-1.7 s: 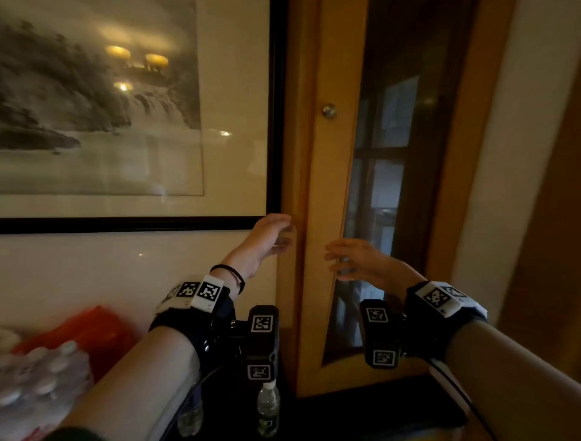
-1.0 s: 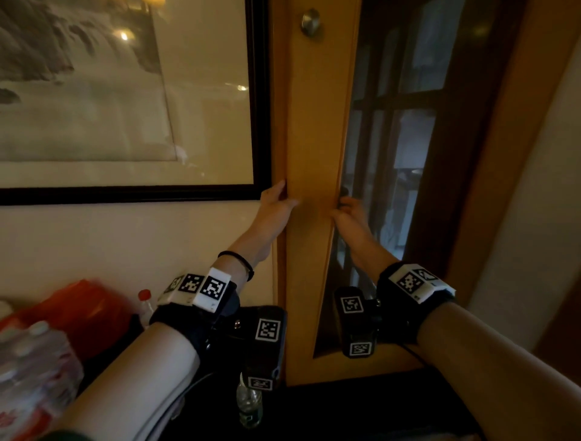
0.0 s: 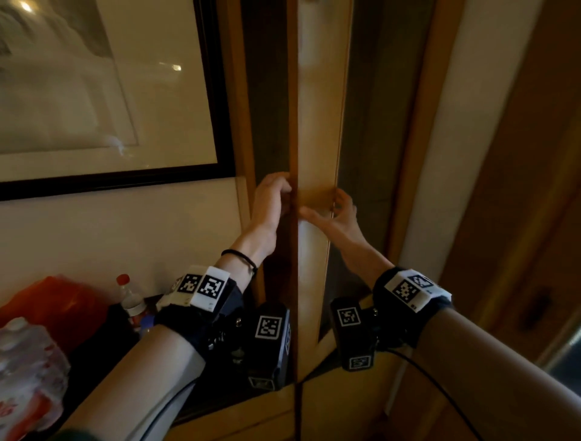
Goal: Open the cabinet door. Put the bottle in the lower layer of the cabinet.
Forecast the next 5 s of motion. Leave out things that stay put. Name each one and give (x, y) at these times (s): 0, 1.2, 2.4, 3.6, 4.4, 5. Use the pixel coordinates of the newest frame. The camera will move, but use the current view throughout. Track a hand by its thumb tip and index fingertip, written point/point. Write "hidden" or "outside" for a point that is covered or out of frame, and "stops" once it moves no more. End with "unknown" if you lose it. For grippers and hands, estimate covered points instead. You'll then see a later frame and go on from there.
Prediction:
wooden cabinet door with glass panel: (359, 164) (458, 190) (533, 185) hidden hidden (412, 248)
blue-capped water bottle: (147, 327) (147, 327) (147, 327) (147, 327) (159, 346) (180, 379)
white-capped bottle with dark green label: (241, 350) (241, 350) (241, 350) (241, 350) (237, 344) (249, 371)
left hand: (289, 187)/(296, 181) (486, 246)/(524, 229) outside (163, 326)/(151, 319) (161, 327)/(156, 325) (194, 348)/(192, 344)
right hand: (296, 208)/(331, 186) (466, 265)/(479, 220) outside (224, 328)/(228, 308) (229, 334)/(236, 328) (239, 343)/(248, 345)

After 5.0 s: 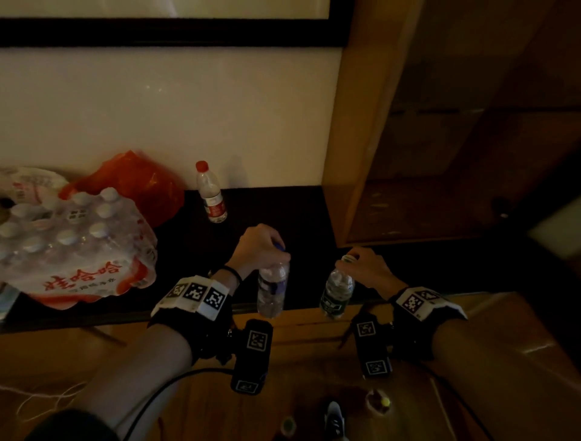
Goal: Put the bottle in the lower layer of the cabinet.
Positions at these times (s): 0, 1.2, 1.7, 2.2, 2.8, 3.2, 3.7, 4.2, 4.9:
blue-capped water bottle: (272, 284) (392, 181) (383, 177) (386, 176) (381, 172) stops
white-capped bottle with dark green label: (338, 289) (442, 201) (428, 188) stops
red-capped water bottle: (211, 194) (211, 194) (211, 194) (211, 194) (211, 194) (211, 194) (211, 194) (218, 198) (292, 247)
left hand: (288, 257)/(285, 252) (408, 165)/(406, 160) (392, 153)/(388, 150) (390, 151)/(400, 154) (399, 178)/(395, 171) (341, 203)/(347, 206) (208, 175)/(205, 158) (221, 193)/(218, 186) (294, 237)/(299, 224)
right hand: (336, 262)/(344, 266) (453, 178)/(454, 180) (436, 167)/(438, 169) (437, 169)/(440, 169) (411, 204)/(408, 208) (354, 223)/(350, 232) (266, 227)/(261, 233) (270, 232)/(266, 238) (287, 252)/(280, 228)

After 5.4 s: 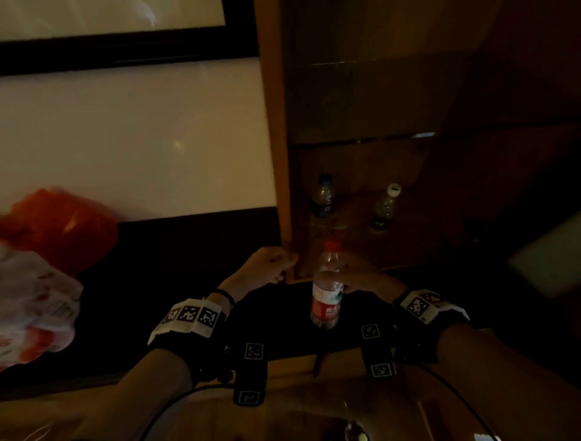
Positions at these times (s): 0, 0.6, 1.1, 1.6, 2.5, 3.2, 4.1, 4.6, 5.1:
red-capped water bottle: (328, 286) (348, 223) (346, 221) stops
yellow-capped drink bottle: (356, 432) (356, 432) (356, 432) (356, 432) (356, 432) (356, 432) outside outside outside
left hand: (297, 255)/(294, 265) (297, 230)/(283, 208) (301, 242)/(288, 211) (256, 346)/(262, 340) outside outside outside outside outside
right hand: (324, 276)/(324, 267) (336, 217)/(342, 213) (338, 230)/(344, 222) (343, 312)/(336, 310) outside outside outside outside outside

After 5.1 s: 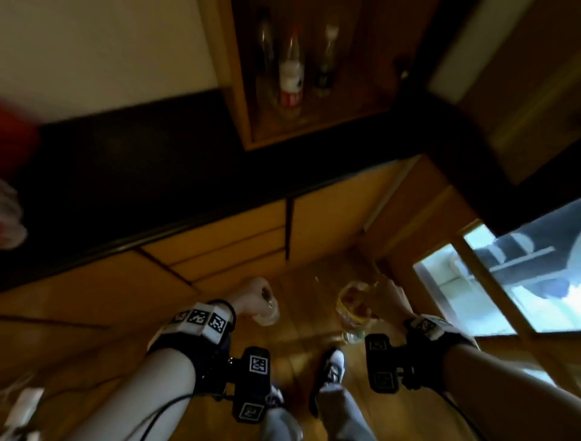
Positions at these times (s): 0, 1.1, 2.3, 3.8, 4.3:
dark-green-capped bottle with white label: (266, 307) (333, 107) (320, 81) hidden hidden
yellow-capped drink bottle: (357, 306) (393, 110) (356, 38) hidden hidden
left hand: (272, 310)/(274, 299) (351, 68)/(349, 72) (351, 26)/(342, 31) (357, 302)/(363, 303) (321, 314)/(325, 314)
right hand: (348, 287)/(361, 288) (392, 78)/(400, 83) (363, 15)/(362, 24) (385, 327)/(380, 330) (355, 334)/(362, 331)

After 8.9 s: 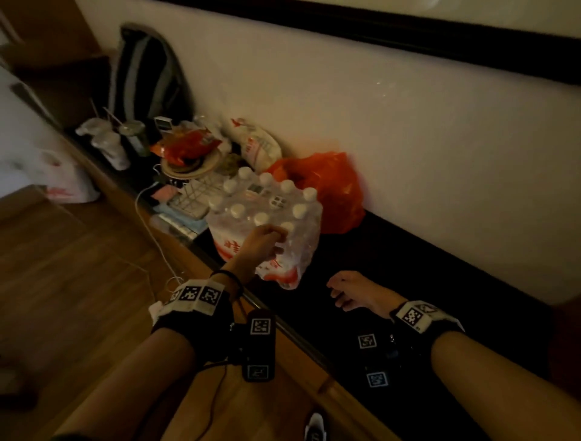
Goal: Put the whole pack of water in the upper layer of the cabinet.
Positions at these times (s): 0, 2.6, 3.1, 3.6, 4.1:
shrink-wrapped pack of water bottles: (265, 227) (275, 266) (333, 342) outside outside
left hand: (279, 234)/(287, 236) (242, 214)/(244, 229) (311, 294)/(298, 290) (509, 413)/(493, 426) outside
right hand: (331, 282)/(329, 287) (343, 259)/(338, 267) (423, 354)/(407, 363) outside unknown

